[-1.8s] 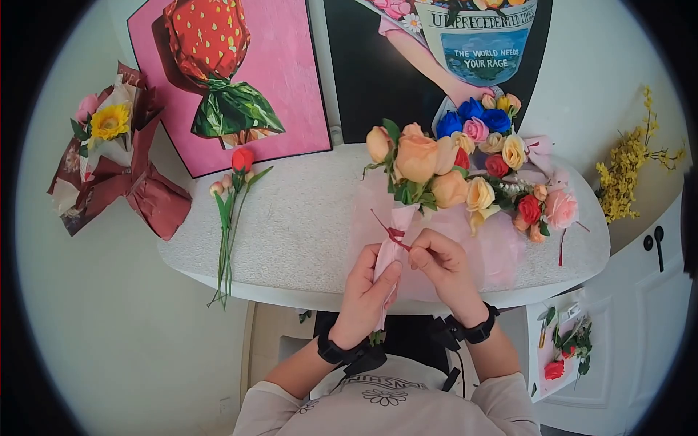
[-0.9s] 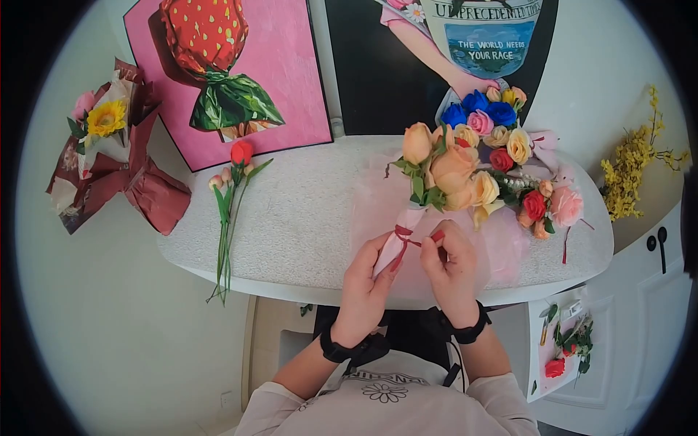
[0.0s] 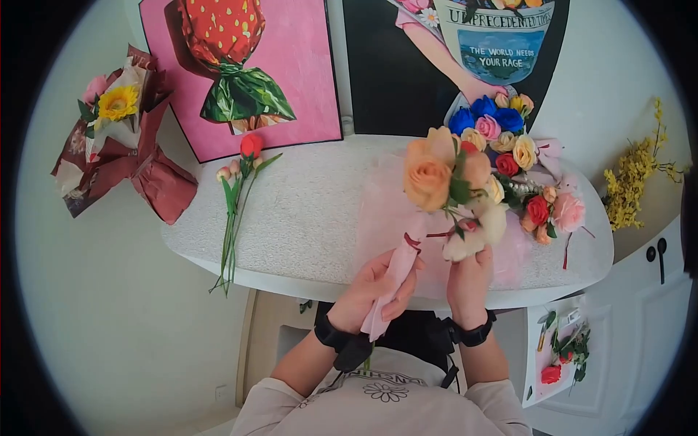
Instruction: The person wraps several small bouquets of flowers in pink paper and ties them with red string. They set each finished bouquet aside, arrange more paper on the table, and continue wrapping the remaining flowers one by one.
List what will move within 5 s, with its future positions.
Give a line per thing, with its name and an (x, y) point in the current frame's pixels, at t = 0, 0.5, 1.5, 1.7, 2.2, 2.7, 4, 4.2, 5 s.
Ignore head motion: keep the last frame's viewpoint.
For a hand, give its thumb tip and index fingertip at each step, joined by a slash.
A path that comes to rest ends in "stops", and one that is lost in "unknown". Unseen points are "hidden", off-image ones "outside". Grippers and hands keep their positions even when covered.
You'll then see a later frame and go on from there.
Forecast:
peach and white rose bunch: (447, 185) (425, 176) (421, 195) (405, 188) (381, 158) (383, 160) (339, 155) (318, 153) (338, 164)
pink wrapping paper sheet: (397, 275) (391, 265) (381, 250) (378, 260) (367, 257) (367, 233) (353, 248) (350, 242) (391, 235)
red ribbon: (417, 240) (395, 239) (386, 228) (376, 228) (402, 241) (390, 246) (448, 205) (479, 224) (465, 225)
left hand: (397, 270)/(421, 268) (382, 245)/(407, 262) (395, 246)/(382, 228) (393, 260)/(388, 242) (378, 237)/(370, 221) (374, 230)/(361, 212) (356, 219)/(346, 197) (349, 216)/(340, 194) (376, 221)/(381, 205)
right hand: (460, 232)/(455, 222) (412, 253)/(410, 243) (436, 280)/(437, 280) (466, 248)/(460, 250) (456, 269)/(454, 270) (408, 325)/(411, 320) (531, 179)/(531, 184) (512, 181)/(513, 172) (402, 262)/(399, 236)

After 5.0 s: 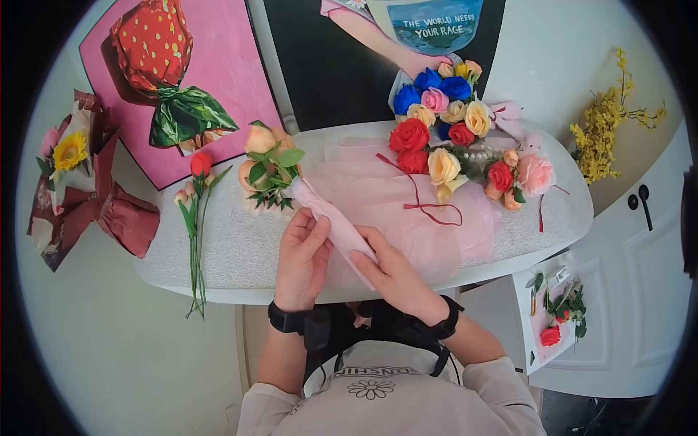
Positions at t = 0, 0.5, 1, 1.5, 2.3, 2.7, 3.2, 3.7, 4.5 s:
peach and white rose bunch: (273, 169) (269, 175) (308, 145) (334, 147) (299, 176) (286, 184) (292, 184) (283, 194) (225, 190)
pink wrapping paper sheet: (340, 231) (347, 239) (360, 244) (363, 244) (356, 251) (351, 256) (372, 246) (373, 244) (393, 214)
left hand: (321, 219)/(325, 202) (338, 226)/(330, 238) (329, 220)/(332, 212) (344, 232)/(351, 206) (342, 247)/(336, 205) (348, 242)/(337, 208) (328, 240)/(328, 202) (325, 220)/(324, 194) (248, 228)/(255, 206)
right hand: (356, 256)/(349, 230) (368, 243)/(355, 250) (367, 256)/(349, 270) (380, 244)/(345, 286) (378, 238)/(373, 249) (376, 239)/(373, 246) (424, 200)/(413, 211) (433, 191)/(422, 200) (458, 191)/(451, 194)

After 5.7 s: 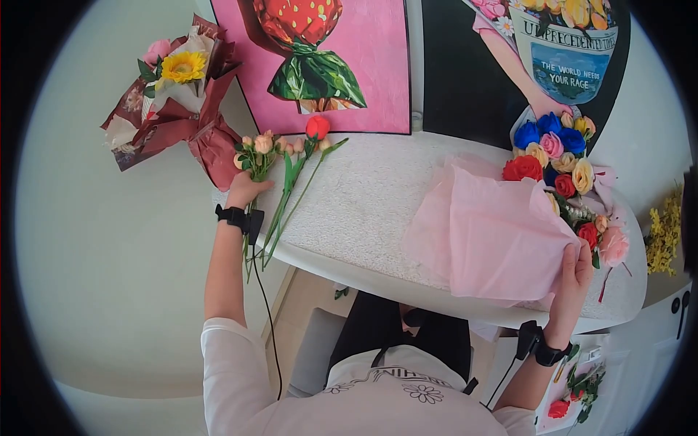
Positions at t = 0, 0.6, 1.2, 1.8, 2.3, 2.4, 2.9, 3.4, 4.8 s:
peach and white rose bunch: (256, 163) (268, 157) stops
pink wrapping paper sheet: (507, 234) (518, 236) (585, 214) (450, 243) (451, 238) (450, 237) (454, 236) (466, 232) (435, 228)
red ribbon: (522, 237) (522, 237) (522, 237) (530, 242) (614, 289) (628, 299) (632, 266) (634, 275) (634, 275)
left hand: (270, 184)/(257, 175) (272, 176)/(261, 169) (343, 201)/(344, 161) (424, 225)/(426, 207) (432, 217)/(433, 204) (430, 215)/(431, 204) (434, 210)/(434, 201) (452, 209)/(454, 214) (411, 209)/(413, 189)
right hand: (571, 245)/(563, 242) (588, 250)/(580, 240) (626, 263)/(623, 248) (538, 272)/(538, 263) (653, 265)/(633, 262) (678, 272)/(666, 256) (643, 270)/(657, 257) (519, 268)/(521, 250) (514, 271)/(517, 247)

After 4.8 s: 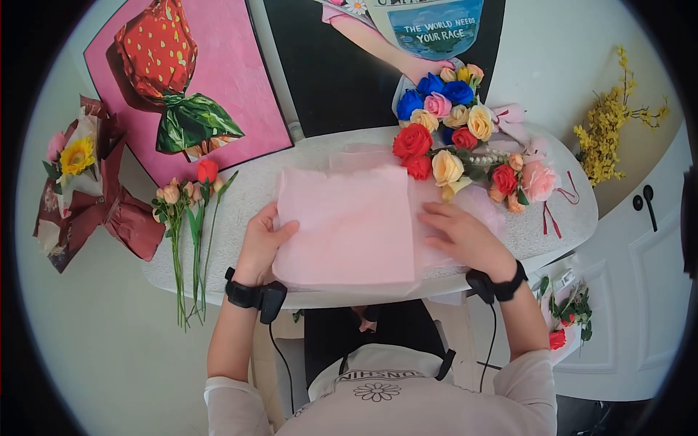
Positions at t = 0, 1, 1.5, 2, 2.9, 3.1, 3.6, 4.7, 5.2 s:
pink, red and peach rose bunch: (515, 180) (515, 180) (515, 180) (518, 159) (380, 172) (379, 165) (359, 158) (352, 151) (362, 150)
pink wrapping paper sheet: (536, 148) (536, 148) (536, 148) (503, 188) (400, 287) (386, 288) (371, 283) (360, 274) (357, 291)
red ribbon: hidden hidden hidden hidden (390, 245) (384, 240) (370, 235) (346, 233) (365, 241)
left hand: (299, 223)/(298, 202) (306, 227)/(290, 181) (320, 253)/(322, 206) (364, 285)/(371, 242) (404, 268)/(408, 247) (394, 264)/(402, 257) (376, 252)/(384, 243) (365, 248)/(358, 219) (372, 267)/(375, 232)
right hand: (431, 244)/(425, 218) (422, 237)/(419, 207) (559, 170)/(555, 154) (526, 154)/(530, 136) (389, 211)/(369, 213) (398, 218)/(386, 207) (380, 286)/(381, 279) (404, 321)/(397, 314) (405, 261)/(401, 260)

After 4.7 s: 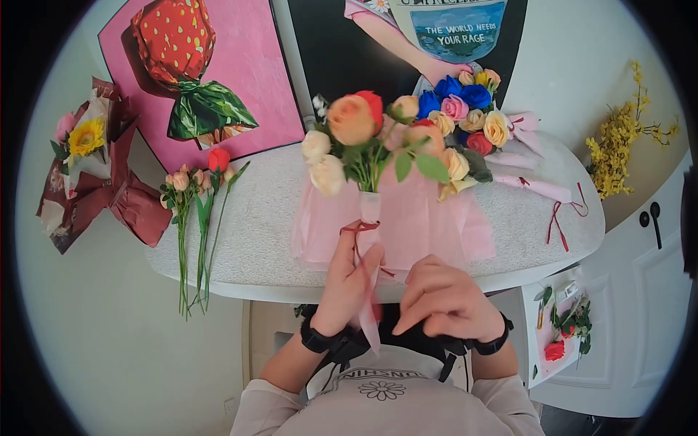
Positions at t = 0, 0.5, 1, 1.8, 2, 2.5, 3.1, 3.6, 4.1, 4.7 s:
pink, red and peach rose bunch: (371, 147) (383, 147) (391, 145) (420, 133) (418, 152) (381, 139) (390, 152) (381, 155) (357, 144) (362, 148)
pink wrapping paper sheet: (369, 272) (365, 289) (363, 293) (382, 275) (381, 276) (355, 273) (369, 275) (364, 277) (353, 256) (363, 260)
red ribbon: (359, 230) (379, 239) (376, 242) (394, 227) (392, 239) (399, 222) (381, 239) (378, 255) (427, 274) (600, 202)
left hand: (377, 246)/(372, 216) (385, 266)/(389, 231) (370, 264)/(397, 230) (391, 266)/(386, 244) (384, 262)/(386, 247) (342, 245)/(360, 248) (366, 254)/(380, 252) (360, 248)/(371, 251) (350, 228)/(354, 227) (366, 238)/(360, 220)
right hand: (413, 322)/(408, 315) (418, 261)/(414, 260) (410, 254)/(416, 235) (400, 242)/(399, 237) (402, 248)/(401, 243) (448, 210)/(452, 197) (393, 247)/(394, 234) (387, 271)/(392, 261) (501, 316)/(505, 306) (610, 162)/(610, 167)

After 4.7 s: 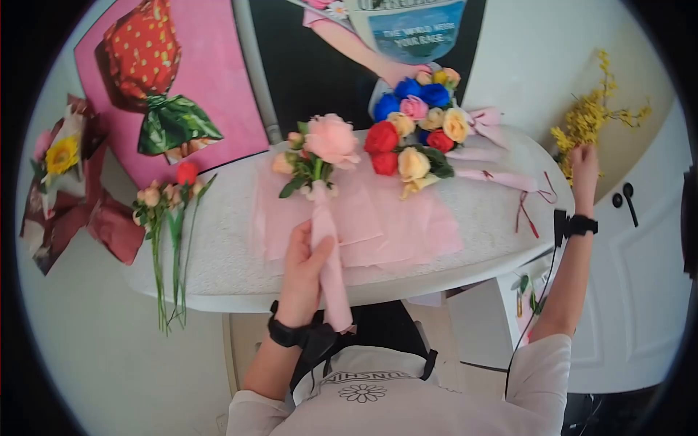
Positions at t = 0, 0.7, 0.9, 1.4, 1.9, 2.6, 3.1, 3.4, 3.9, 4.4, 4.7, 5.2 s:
pink, red and peach rose bunch: (321, 153) (315, 160) (320, 153) (330, 158) (326, 149) (334, 131) (325, 140) (320, 142) (316, 155) (324, 157) stops
pink wrapping paper sheet: (329, 262) (343, 266) (338, 272) (338, 269) (350, 270) (359, 251) (360, 251) (367, 251) (374, 248) (367, 252) stops
red ribbon: (567, 187) (540, 194) stops
left hand: (330, 239)/(324, 223) (333, 243)/(338, 229) (330, 260)/(340, 244) (342, 266)/(341, 238) (345, 257)/(341, 228) (331, 255)/(332, 227) (332, 244)/(335, 229) (326, 248)/(331, 232) (328, 254)/(330, 233) (328, 256)/(321, 227) stops
right hand: (575, 147)/(575, 152) (357, 246)/(349, 236) (329, 226)/(320, 246) (342, 225)/(352, 230) (364, 229)/(363, 219) (391, 201)/(386, 193) (386, 186)/(379, 187) (400, 183)/(396, 193) (422, 171)/(411, 180) (449, 178)/(451, 202) (447, 180)/(450, 204) (440, 193)/(415, 181)

